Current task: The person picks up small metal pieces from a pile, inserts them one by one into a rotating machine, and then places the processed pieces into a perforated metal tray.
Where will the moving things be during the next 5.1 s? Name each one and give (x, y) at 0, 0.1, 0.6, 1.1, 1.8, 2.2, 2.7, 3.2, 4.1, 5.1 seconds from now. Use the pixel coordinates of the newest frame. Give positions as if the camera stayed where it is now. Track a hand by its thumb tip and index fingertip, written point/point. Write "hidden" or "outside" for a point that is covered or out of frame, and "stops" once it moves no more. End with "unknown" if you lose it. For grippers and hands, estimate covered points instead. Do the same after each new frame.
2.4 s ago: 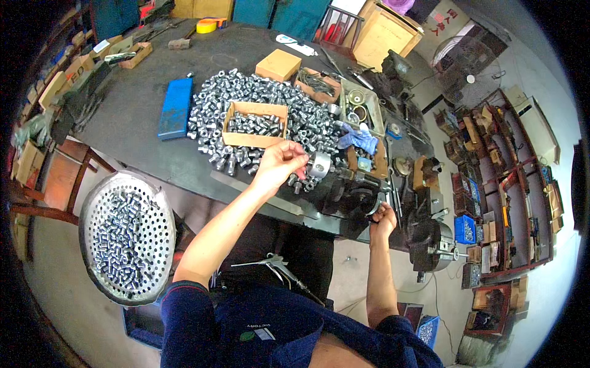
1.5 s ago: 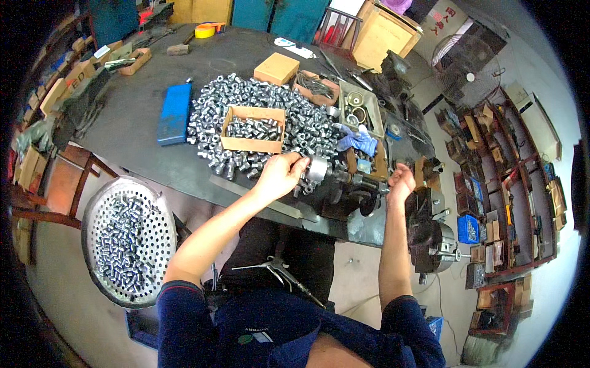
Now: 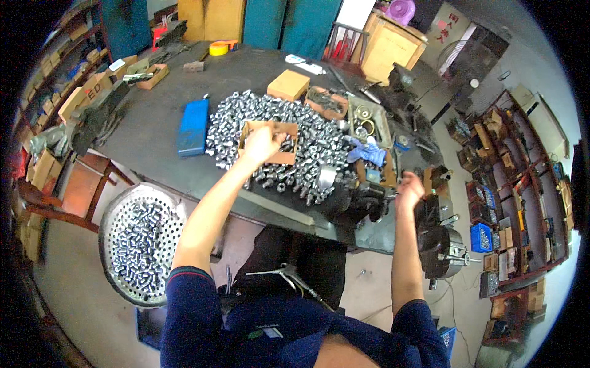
small steel fitting: hidden hidden hidden (167, 270) (306, 175) (316, 175) (315, 175) (313, 176) (296, 140) hidden
black machine crank handle: (398, 192) (401, 197) (389, 219) (383, 220) (385, 222) (387, 223) (399, 192) (388, 222) (397, 199) (386, 222)
left hand: (285, 134)/(278, 132) (261, 139)/(256, 134) (163, 271)/(159, 270) (168, 276)/(163, 275) (304, 177)/(307, 173) (313, 176)/(316, 174) (315, 171)/(312, 180) (314, 170)/(308, 179) (302, 143)/(293, 149) (172, 253)/(167, 254)
right hand: (411, 176)/(407, 174) (420, 183)/(415, 179) (399, 210)/(395, 206) (396, 212)/(391, 209) (397, 212)/(393, 211) (399, 216)/(395, 215) (414, 174)/(407, 171) (401, 213)/(394, 212) (401, 188)/(398, 187) (398, 214)/(395, 210)

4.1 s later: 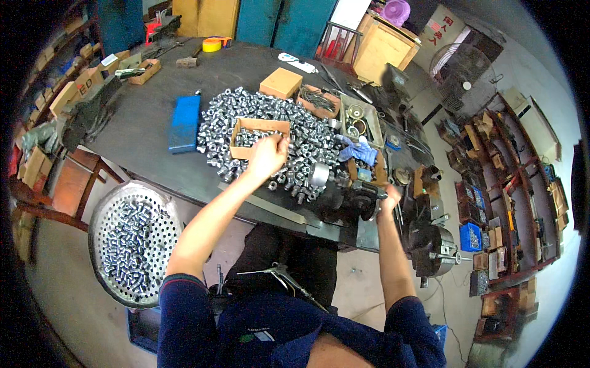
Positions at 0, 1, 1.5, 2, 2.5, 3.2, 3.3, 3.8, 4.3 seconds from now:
small steel fitting: hidden hidden (274, 178) (303, 171) (303, 172) (301, 172) (302, 172) (304, 172) (278, 142)
black machine crank handle: (383, 195) (373, 218) (373, 219) (376, 222) (389, 210) (379, 221) (388, 213) (378, 205) (372, 219)
left hand: (288, 140)/(280, 147) (160, 255)/(155, 256) (272, 183)/(274, 178) (302, 172)/(305, 170) (301, 172)/(303, 171) (303, 166)/(295, 175) (303, 165)/(296, 175) (306, 165)/(297, 175) (284, 144)/(277, 153)
right hand: (388, 184)/(384, 183) (385, 210)/(382, 206) (386, 211)/(381, 209) (391, 213)/(385, 210) (407, 199)/(399, 197) (396, 208)/(386, 208) (408, 202)/(398, 201) (386, 191)/(381, 192) (389, 210)/(382, 208)

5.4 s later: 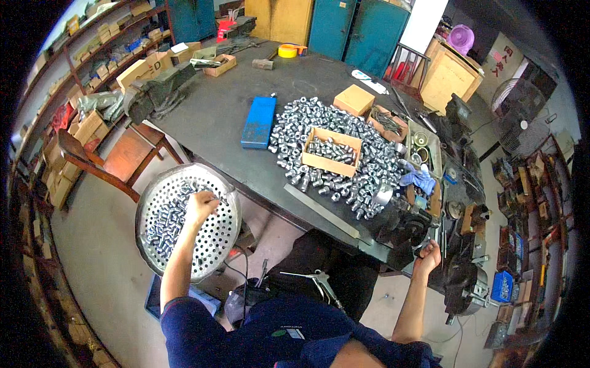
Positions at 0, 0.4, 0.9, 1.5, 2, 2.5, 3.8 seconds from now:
small steel fitting: (218, 199) (359, 187) (374, 189) (374, 190) (370, 188) (370, 189) hidden
black machine crank handle: (421, 250) (421, 248) (423, 250) (437, 224) (424, 247) (439, 247) (422, 250)
left hand: (217, 203)/(215, 199) (355, 190)/(357, 186) (371, 190)/(373, 187) (375, 186)/(369, 197) (373, 185)/(363, 193) (371, 184)/(361, 194) (201, 218)/(198, 217)
right hand: (435, 244)/(433, 240) (436, 243)/(432, 240) (437, 247)/(432, 243) (452, 213)/(446, 208) (435, 241)/(430, 238) (459, 242)/(452, 237) (437, 241)/(433, 238)

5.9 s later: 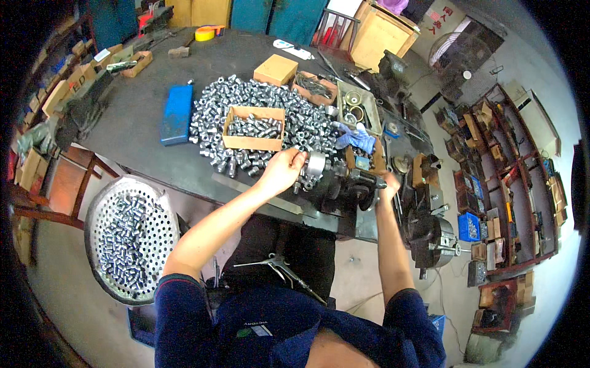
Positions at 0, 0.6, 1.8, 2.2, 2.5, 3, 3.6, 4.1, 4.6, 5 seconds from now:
small steel fitting: (304, 160) (276, 130) hidden hidden hidden hidden hidden hidden hidden hidden
small steel fitting: hidden hidden (142, 221) (288, 160) (302, 159) stops
black machine crank handle: (382, 184) (379, 192) (372, 208) (373, 209) (373, 211) (389, 210) (373, 201) (381, 213) (387, 207) (382, 211)
left hand: (306, 155)/(299, 164) (279, 133)/(272, 139) (148, 227)/(145, 221) (284, 166)/(286, 162) (300, 161)/(301, 161) (301, 160)/(303, 157) (299, 157)/(296, 165) (302, 157)/(296, 163) (301, 154)/(296, 169) (301, 152)/(296, 163)
right hand: (387, 174)/(384, 174) (386, 183)/(381, 183) (388, 199)/(382, 197) (387, 200)/(381, 198) (387, 202)/(382, 199) (407, 195)/(399, 195) (382, 190)/(377, 190) (401, 201)/(392, 200) (408, 195)/(398, 195) (404, 201)/(394, 200)

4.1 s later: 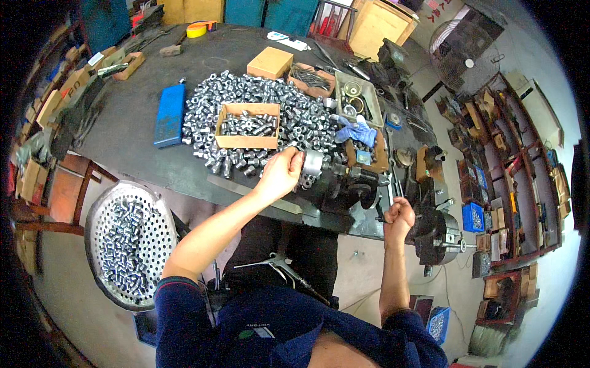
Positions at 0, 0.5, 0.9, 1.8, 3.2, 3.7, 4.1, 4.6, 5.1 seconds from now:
small steel fitting: (301, 158) (300, 155) (301, 156) (305, 154) (262, 239) (258, 239) (261, 245) (263, 216) (303, 157)
metal air blow gun: (277, 263) (277, 263) (277, 263) (277, 263) (325, 266) (320, 263) (317, 257) (288, 266) (273, 256)
black machine crank handle: (386, 212) (392, 206) (387, 210) (386, 180) (373, 207) stops
left hand: (302, 155)/(296, 161) (302, 151)/(297, 166) (301, 149)/(297, 161) (305, 149)/(300, 163) (260, 242)/(261, 236) (257, 239)/(260, 240) (264, 250)/(264, 242) (263, 218)/(266, 215) (297, 157)/(301, 154)
right hand: (407, 200)/(398, 199) (415, 194)/(404, 193) (410, 199)/(400, 198) (398, 168)/(392, 166) (322, 283)/(324, 279) (325, 278)/(330, 278) (327, 271)/(331, 270) (298, 281)/(302, 278) (362, 247)/(355, 240)

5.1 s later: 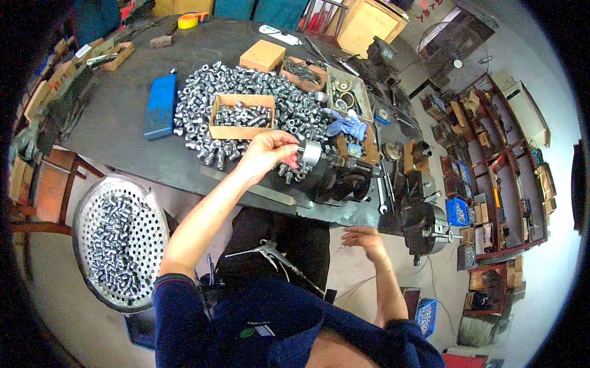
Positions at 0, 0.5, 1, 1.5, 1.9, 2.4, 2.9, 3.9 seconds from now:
black machine crank handle: (364, 199) (368, 199) (389, 189) (371, 184) (377, 176) (370, 202) (389, 199) (368, 200)
left hand: (294, 148)/(298, 146) (297, 149)/(298, 149) (299, 147)/(296, 156) (299, 145)/(292, 153) (302, 145)/(293, 154) (293, 144)/(286, 155) (243, 119)/(236, 112) (222, 174)/(225, 170)
right hand: (355, 238)/(347, 232) (382, 191)/(376, 186) (409, 180)/(402, 179) (374, 171)/(370, 170) (379, 165)/(376, 165) (386, 189)/(381, 189) (408, 181)/(404, 178) (383, 190)/(377, 189)

